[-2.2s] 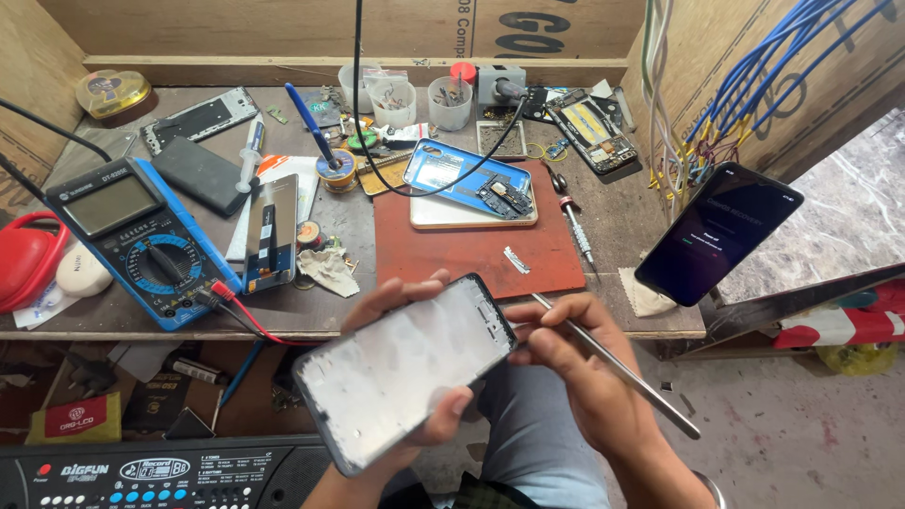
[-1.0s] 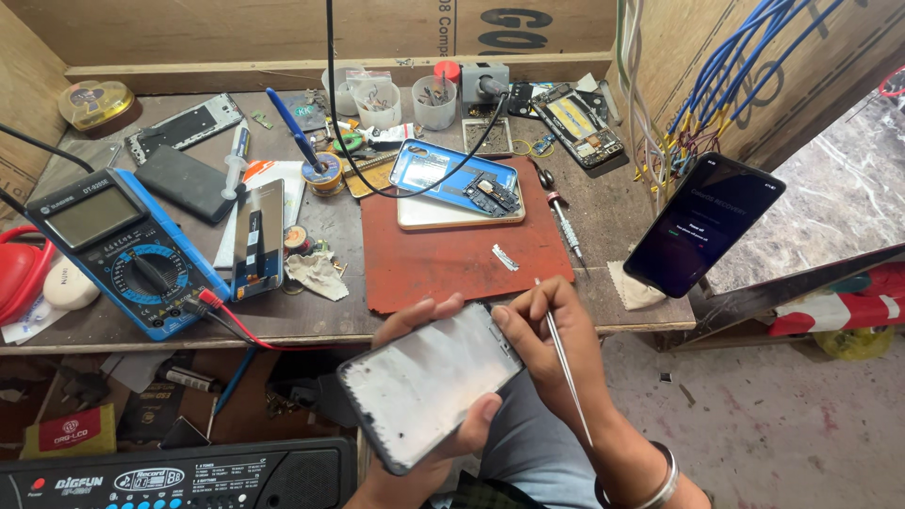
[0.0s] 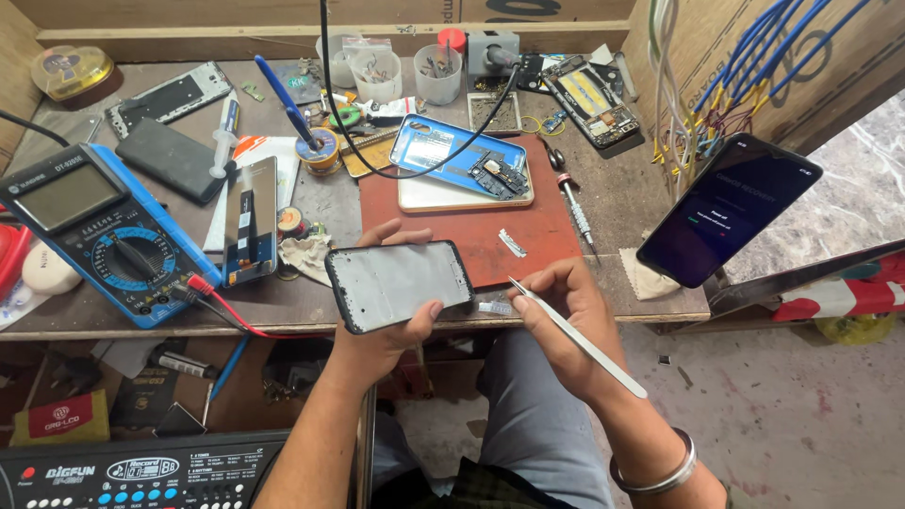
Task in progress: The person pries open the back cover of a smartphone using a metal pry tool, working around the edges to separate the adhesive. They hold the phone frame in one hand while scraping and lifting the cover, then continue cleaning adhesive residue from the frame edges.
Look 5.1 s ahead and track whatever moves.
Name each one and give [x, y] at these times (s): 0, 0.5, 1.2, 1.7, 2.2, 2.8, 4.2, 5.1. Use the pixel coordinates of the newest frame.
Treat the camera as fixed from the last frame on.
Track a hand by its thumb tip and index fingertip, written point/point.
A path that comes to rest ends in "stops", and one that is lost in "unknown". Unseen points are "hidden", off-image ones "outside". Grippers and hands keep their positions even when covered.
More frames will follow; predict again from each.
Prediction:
long metal tweezers: [578, 338] [545, 312] [544, 299] [532, 292] [535, 313] [533, 302] [619, 301] [543, 293]
left hand: [438, 308]/[398, 223] [441, 309]/[399, 227] [440, 304]/[398, 223] [437, 299]/[401, 224] [435, 300]/[403, 225] [435, 299]/[407, 230] [390, 261]/[420, 255] [373, 260]/[324, 212]
right hand: [527, 303]/[535, 291] [491, 299]/[498, 293] [487, 289]/[492, 287] [482, 283]/[486, 278] [488, 298]/[493, 295] [487, 298]/[488, 294] [586, 268]/[559, 271] [496, 285]/[498, 285]

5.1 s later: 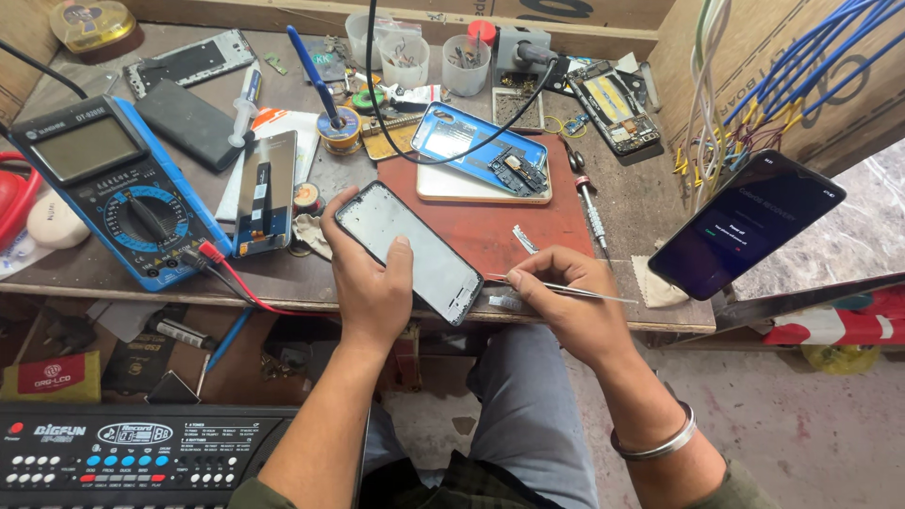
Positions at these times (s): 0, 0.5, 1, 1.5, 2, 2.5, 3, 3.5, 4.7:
long metal tweezers: [560, 290] [541, 298] [553, 297] [541, 277] [541, 270] [537, 284] [543, 295] [520, 271] [465, 215]
left hand: [396, 241]/[352, 189] [394, 239]/[353, 187] [393, 233]/[354, 185] [396, 225]/[361, 184] [398, 216]/[365, 178] [398, 215]/[369, 181] [397, 216]/[366, 180] [399, 210]/[369, 176] [401, 215]/[369, 184]
right hand: [515, 278]/[516, 278] [497, 284]/[501, 281] [506, 283]/[510, 282] [490, 269]/[496, 270] [486, 268]/[489, 266] [494, 280]/[489, 268] [497, 283]/[490, 271] [477, 269]/[480, 263] [425, 216]/[431, 212]

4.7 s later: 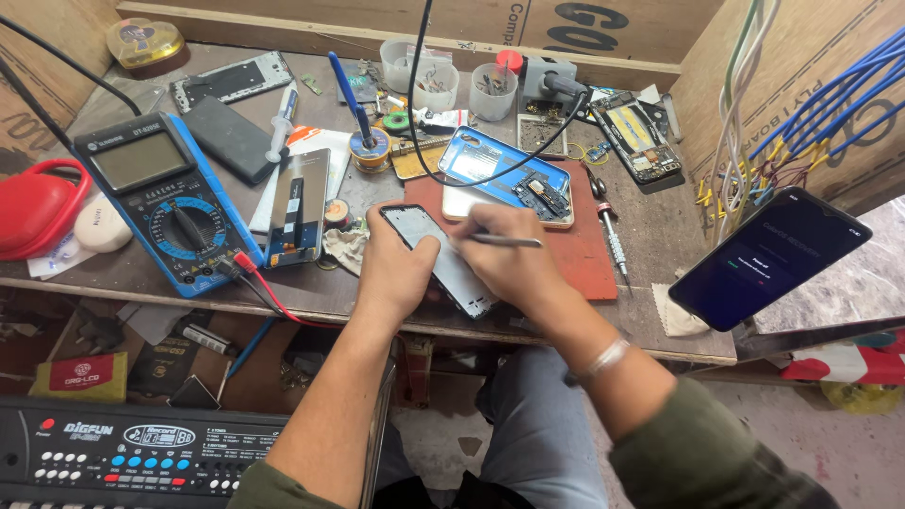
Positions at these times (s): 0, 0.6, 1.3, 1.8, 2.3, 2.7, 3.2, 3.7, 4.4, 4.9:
black-edged phone frame with silver plate: [440, 260] [438, 258] [440, 257] [437, 257] [437, 257] [439, 257] [441, 269] [545, 383] [509, 372] [490, 352]
long metal tweezers: [495, 240] [468, 207] [461, 192] [477, 170] [467, 187] [474, 194] [659, 322] [710, 400] [726, 433] [686, 423]
left hand: [432, 238]/[401, 206] [429, 229]/[398, 200] [428, 231]/[397, 201] [426, 231]/[397, 200] [427, 232]/[398, 202] [428, 230]/[398, 200] [431, 250]/[400, 201] [508, 349]/[464, 225] [506, 349]/[435, 242] [487, 332]/[429, 249]
right hand: [456, 240]/[462, 236] [432, 211]/[437, 207] [429, 200]/[430, 195] [431, 208]/[438, 200] [430, 203]/[434, 200] [438, 214]/[443, 211] [588, 322]/[589, 300] [684, 384]/[629, 353] [660, 436]/[671, 387] [627, 406]/[630, 371]

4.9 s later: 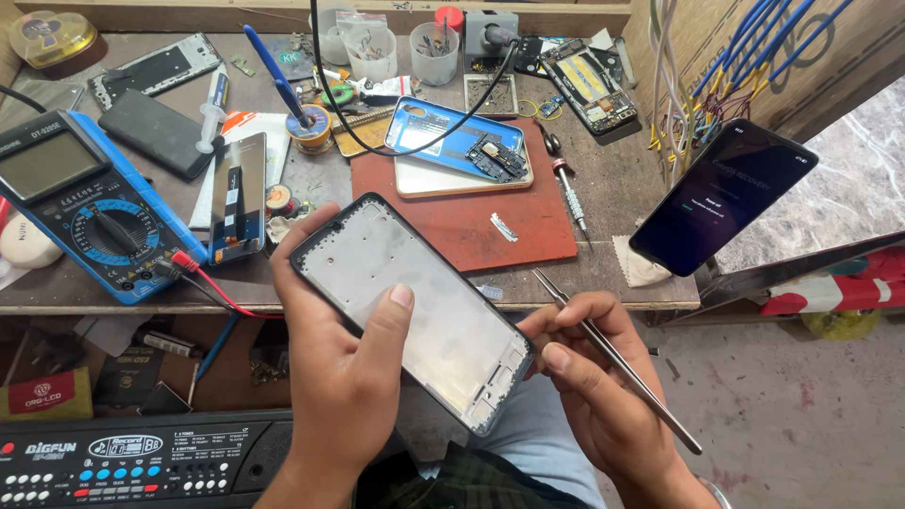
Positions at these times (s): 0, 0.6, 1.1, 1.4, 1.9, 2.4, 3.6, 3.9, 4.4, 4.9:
black-edged phone frame with silver plate: [412, 314] [437, 324] [431, 316] [451, 333] [493, 380] [420, 268] [408, 262] stops
long metal tweezers: [617, 361] [575, 366] [601, 367] [586, 371] [578, 299] [619, 348] [560, 319] [546, 333] stops
left hand: [399, 292]/[331, 214] [426, 303]/[382, 232] [414, 288]/[379, 229] [436, 304]/[406, 241] [478, 342]/[453, 272] [404, 246]/[376, 201] [394, 242]/[362, 198] stops
right hand: [560, 352]/[563, 317] [523, 329]/[545, 323] [540, 348]/[562, 336] [515, 339]/[544, 338] [536, 275]/[564, 272] [590, 310]/[574, 301] [529, 300]/[525, 293] [506, 318]/[510, 306] stops

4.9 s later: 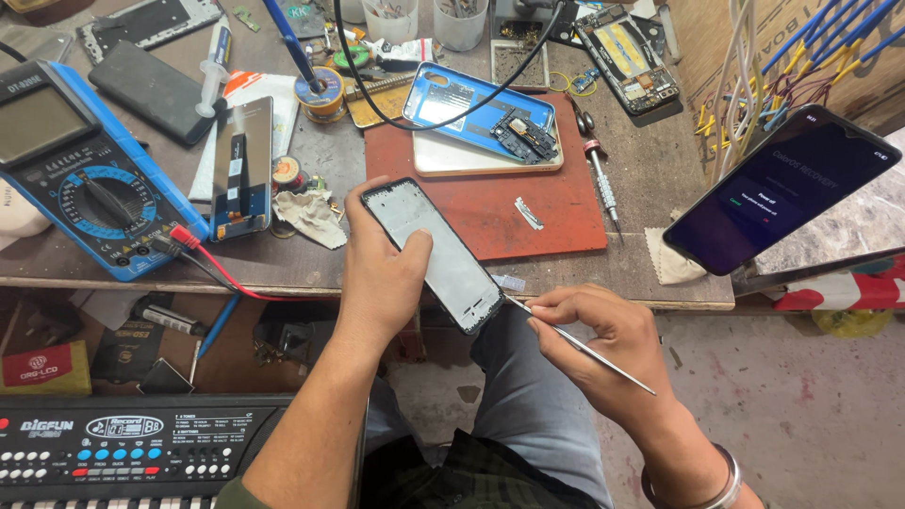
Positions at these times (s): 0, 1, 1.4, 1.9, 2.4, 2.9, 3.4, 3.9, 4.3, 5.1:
black-edged phone frame with silver plate: [431, 254] [437, 255] [438, 255] [442, 255] [442, 254] [439, 257] [439, 260] [441, 257] [437, 255] [419, 302]
long metal tweezers: [580, 345] [582, 330] [583, 336] [577, 340] [564, 339] [578, 351] [517, 273] [478, 207] [490, 211] [529, 228]
left hand: [416, 232]/[383, 182] [423, 230]/[387, 181] [423, 230]/[389, 181] [427, 228]/[393, 179] [425, 230]/[392, 183] [423, 232]/[389, 183] [422, 230]/[389, 190] [423, 225]/[390, 185] [419, 224]/[383, 183] [404, 271]/[420, 213]
right hand: [535, 325]/[542, 319] [542, 319]/[547, 310] [536, 318]/[541, 310] [535, 316]/[539, 309] [526, 315]/[535, 307] [530, 325]/[535, 314] [480, 258]/[485, 247] [438, 200]/[450, 195] [446, 206]/[460, 204] [475, 223]/[482, 222]

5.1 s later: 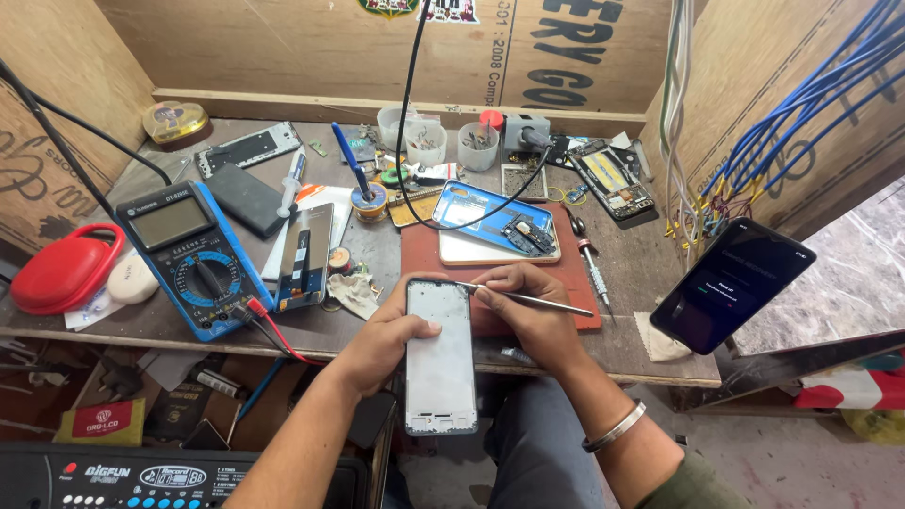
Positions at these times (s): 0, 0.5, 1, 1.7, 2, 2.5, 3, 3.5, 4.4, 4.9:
long metal tweezers: [527, 298] [531, 298] [535, 303] [574, 298] [571, 296] [573, 299] [573, 306] [545, 299] [543, 311] [539, 311]
left hand: [429, 330]/[443, 286] [434, 334]/[450, 286] [435, 332]/[451, 285] [445, 335]/[451, 277] [447, 341]/[444, 272] [441, 335]/[446, 286] [442, 334]/[450, 290] [445, 329]/[454, 290] [450, 327]/[459, 292] [449, 328]/[459, 298]
right hand: [486, 294]/[491, 294] [487, 296]/[493, 293] [489, 292]/[496, 292] [535, 276]/[535, 267] [546, 269]/[529, 260] [571, 259]/[524, 268] [546, 259]/[523, 260] [535, 275]/[516, 274] [490, 298]/[490, 288] [486, 300]/[486, 291]

